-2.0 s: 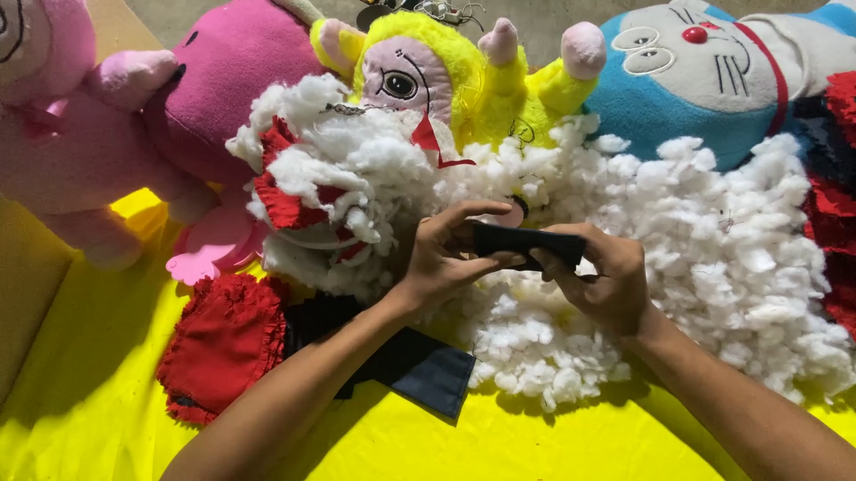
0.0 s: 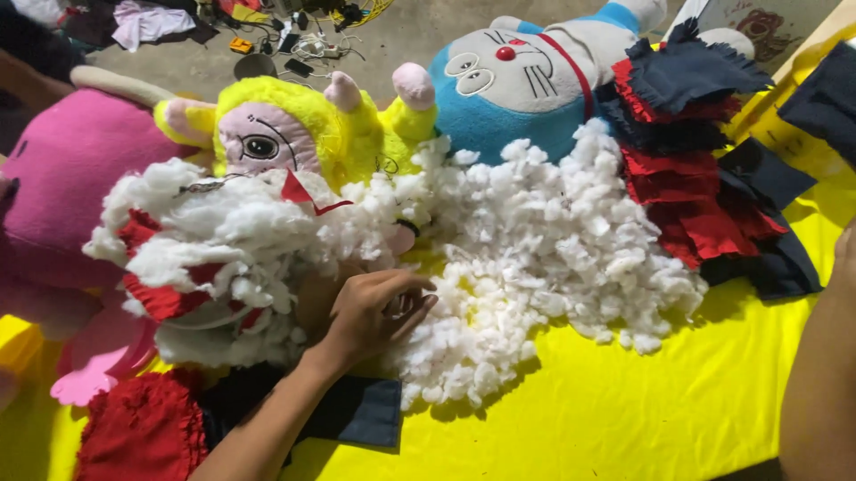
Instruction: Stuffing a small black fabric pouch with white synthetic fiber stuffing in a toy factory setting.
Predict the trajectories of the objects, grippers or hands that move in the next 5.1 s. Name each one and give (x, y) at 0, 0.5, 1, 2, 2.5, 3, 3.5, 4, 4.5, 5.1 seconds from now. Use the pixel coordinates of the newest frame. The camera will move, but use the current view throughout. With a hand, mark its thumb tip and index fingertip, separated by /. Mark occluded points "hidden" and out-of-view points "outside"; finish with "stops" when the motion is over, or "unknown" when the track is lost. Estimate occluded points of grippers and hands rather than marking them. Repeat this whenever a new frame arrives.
small black fabric pouch: (356, 412) (356, 412) (356, 412) (350, 396) (430, 272) (420, 254) (442, 260) (436, 276) (417, 277) (418, 274)
left hand: (432, 299)/(431, 293) (446, 339)/(431, 318) (446, 312)/(426, 318) (400, 291)/(392, 288) (402, 277)/(405, 253) (391, 271)/(397, 286) (413, 275)/(408, 265) (398, 280)/(401, 276) (372, 271)/(368, 267) (402, 281)/(391, 255)

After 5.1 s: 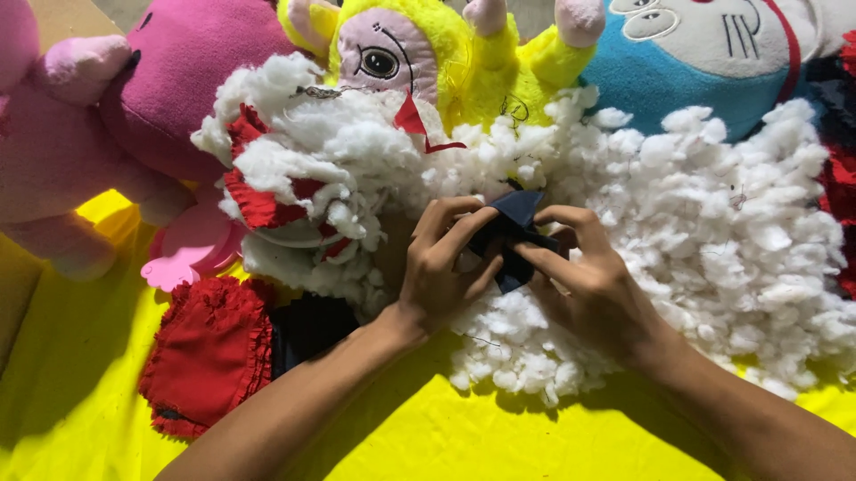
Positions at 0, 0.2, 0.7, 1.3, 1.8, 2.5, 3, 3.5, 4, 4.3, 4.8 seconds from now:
small black fabric pouch: (512, 238) (513, 228) (500, 210) (494, 212) (504, 226) (534, 253) (544, 286) (523, 272) (558, 291) stops
left hand: (501, 240)/(501, 209) (498, 236)/(503, 210) (473, 226)/(490, 193) (468, 226)/(499, 229) (501, 235)/(503, 220) (524, 277)/(533, 250) (510, 276)/(527, 224) (496, 238)/(506, 213) (523, 266)/(532, 231) (526, 272)/(543, 248) (521, 274)/(542, 238)
right hand: (535, 254)/(519, 247) (539, 256)/(538, 254) (566, 244)/(547, 223) (560, 242)/(548, 238) (536, 285)/(521, 288) (551, 230)/(547, 208) (550, 252)/(552, 241) (539, 273)/(529, 239) (530, 267)/(537, 253) (531, 269)/(548, 265) (529, 272)/(534, 254)

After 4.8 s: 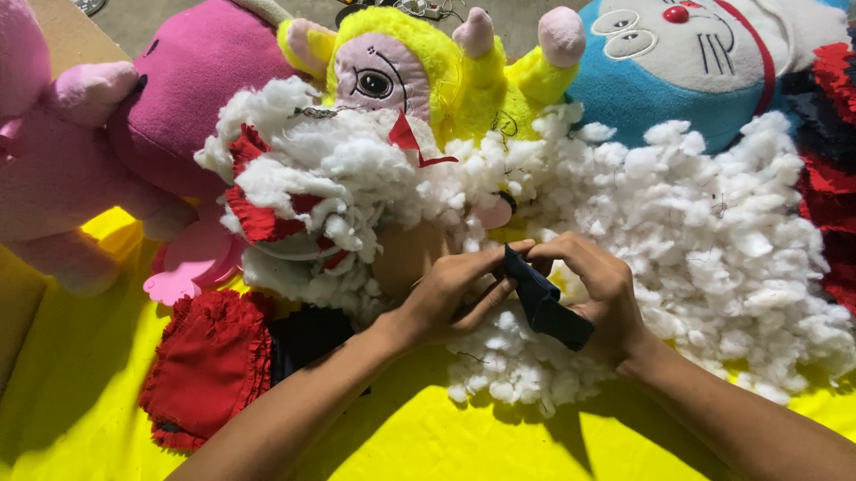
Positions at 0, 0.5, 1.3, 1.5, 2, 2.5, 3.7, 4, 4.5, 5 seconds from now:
small black fabric pouch: (543, 299) (545, 303) (547, 303) (548, 307) (548, 318) (535, 303) (491, 287) (494, 298) (495, 290) (483, 283)
left hand: (508, 281)/(527, 246) (508, 280)/(528, 243) (509, 280)/(527, 238) (509, 281)/(527, 232) (512, 289)/(538, 260) (493, 274)/(512, 264) (468, 231)/(490, 242) (478, 238)/(497, 256) (473, 236)/(491, 252) (477, 230)/(501, 236)
right hand: (516, 279)/(521, 261) (513, 280)/(518, 265) (520, 277)/(517, 254) (527, 283)/(520, 250) (527, 285)/(528, 278) (524, 282)/(524, 274) (521, 264)/(517, 262) (527, 262)/(526, 252) (560, 252)/(568, 244) (519, 288)/(518, 294)

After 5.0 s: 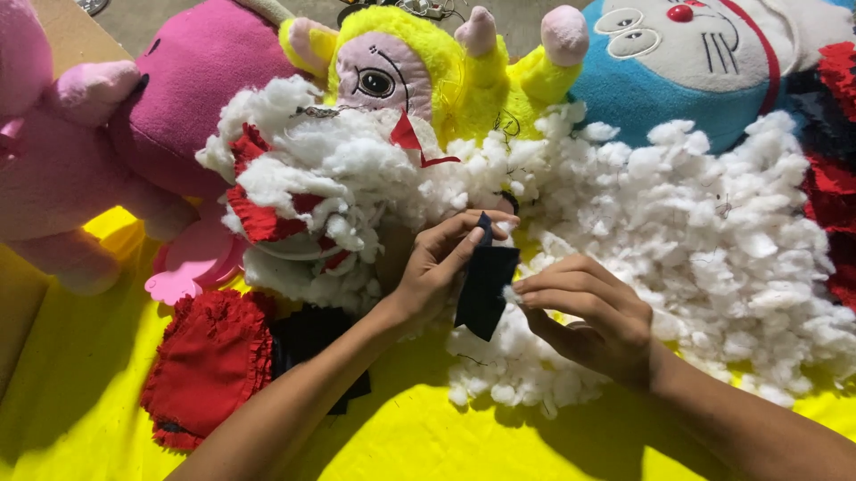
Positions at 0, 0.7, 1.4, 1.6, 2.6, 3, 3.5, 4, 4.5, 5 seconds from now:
small black fabric pouch: (486, 283) (483, 270) (509, 285) (506, 284) (519, 269) (518, 274) stops
tuft of white fiber stuffing: (512, 293) (552, 265) hidden hidden hidden hidden hidden hidden hidden hidden
left hand: (480, 231)/(504, 237) (468, 213)/(490, 231) (496, 246)/(513, 240) (496, 242)/(516, 239) (493, 257)/(518, 251) (484, 240)/(524, 238) (491, 245)/(511, 268) (489, 244)/(502, 270) stops
right hand: (522, 288)/(520, 295) (557, 272)/(569, 275) (515, 290)/(525, 307) (513, 284)/(523, 302) (508, 318)/(527, 321) (508, 316)/(511, 311) (509, 309)/(524, 321) (503, 319)/(525, 328) (520, 312)/(530, 321) (515, 315)/(526, 315)

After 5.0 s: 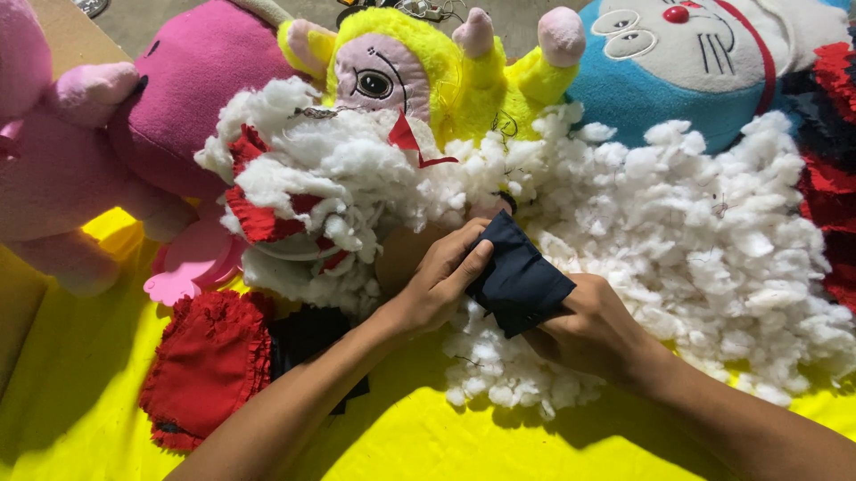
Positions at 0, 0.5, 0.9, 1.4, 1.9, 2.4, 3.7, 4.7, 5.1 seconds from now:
small black fabric pouch: (518, 278) (519, 272) (505, 265) (514, 269) (517, 273) (512, 271) (521, 276) (480, 263) (474, 250)
left hand: (487, 238)/(503, 265) (487, 245)/(517, 250) (470, 230)/(509, 226) (472, 238)/(508, 242) (478, 240)/(517, 239) (473, 238)/(513, 241) (490, 253)/(506, 261) (458, 242)/(505, 251) (461, 237)/(520, 229)
right hand: (514, 314)/(525, 314) (515, 321)/(543, 319) (505, 322)/(517, 319) (502, 312)/(526, 314) (507, 318)/(533, 319) (512, 327)/(540, 325) (517, 322)/(521, 319) (527, 283)/(540, 231) (544, 273)/(545, 236)

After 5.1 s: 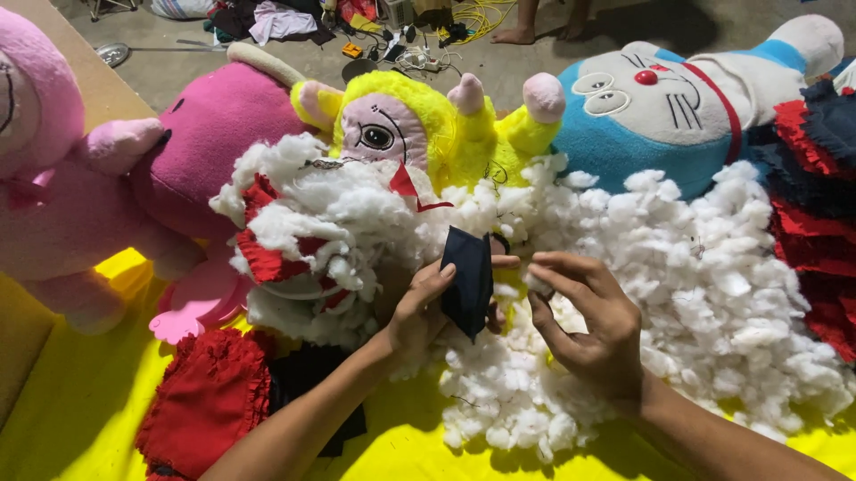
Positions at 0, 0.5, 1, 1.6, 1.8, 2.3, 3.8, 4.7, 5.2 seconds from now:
small black fabric pouch: (467, 281) (484, 291) (496, 305) (511, 309) (519, 316) (505, 311) (517, 320) (526, 310) (526, 319)
left hand: (454, 268)/(508, 261) (476, 292)/(500, 282) (488, 301)/(516, 290) (497, 306)/(509, 288) (501, 317)/(510, 310) (494, 305)/(506, 302) (490, 302)/(514, 288) (495, 325)/(514, 297) (504, 334)/(522, 299)
right hand: (532, 303)/(532, 268) (525, 313)/(520, 293) (530, 309)/(512, 284) (519, 337)/(518, 321) (527, 341)/(525, 323) (517, 350)/(514, 342) (510, 361)/(522, 356) (513, 345)/(502, 324) (516, 356)/(505, 340)

